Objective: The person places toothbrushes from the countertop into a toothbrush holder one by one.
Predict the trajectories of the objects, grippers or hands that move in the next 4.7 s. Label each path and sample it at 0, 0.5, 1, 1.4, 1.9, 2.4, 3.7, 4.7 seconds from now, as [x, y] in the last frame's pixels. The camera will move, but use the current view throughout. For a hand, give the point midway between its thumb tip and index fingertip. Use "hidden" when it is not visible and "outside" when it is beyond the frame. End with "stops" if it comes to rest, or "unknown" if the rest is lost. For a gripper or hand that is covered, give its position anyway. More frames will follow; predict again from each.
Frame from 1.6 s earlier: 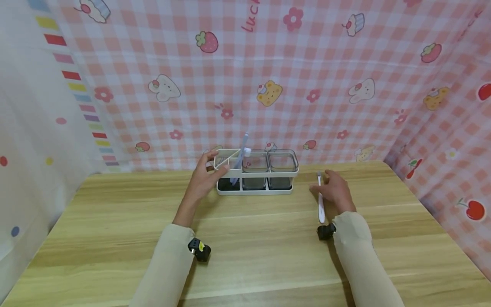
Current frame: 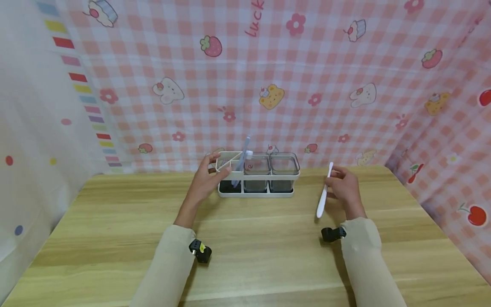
white toothbrush: [325, 191] [321, 185] [317, 180] [313, 175] [306, 159] [306, 150] [290, 140] [272, 138]
right hand: [324, 172] [323, 166] [320, 161] [317, 156] [313, 143] [313, 135] [298, 122] [280, 122]

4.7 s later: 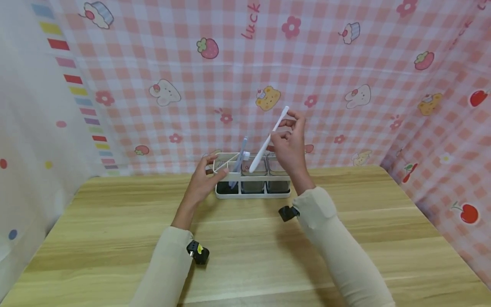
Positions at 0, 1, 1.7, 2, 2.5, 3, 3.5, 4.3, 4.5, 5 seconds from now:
white toothbrush: [269, 139] [258, 137] [250, 140] [247, 142] [244, 144] [240, 151] [237, 156] [235, 161] stops
right hand: [277, 123] [264, 122] [255, 126] [251, 127] [246, 131] [242, 138] [240, 142] [239, 148] stops

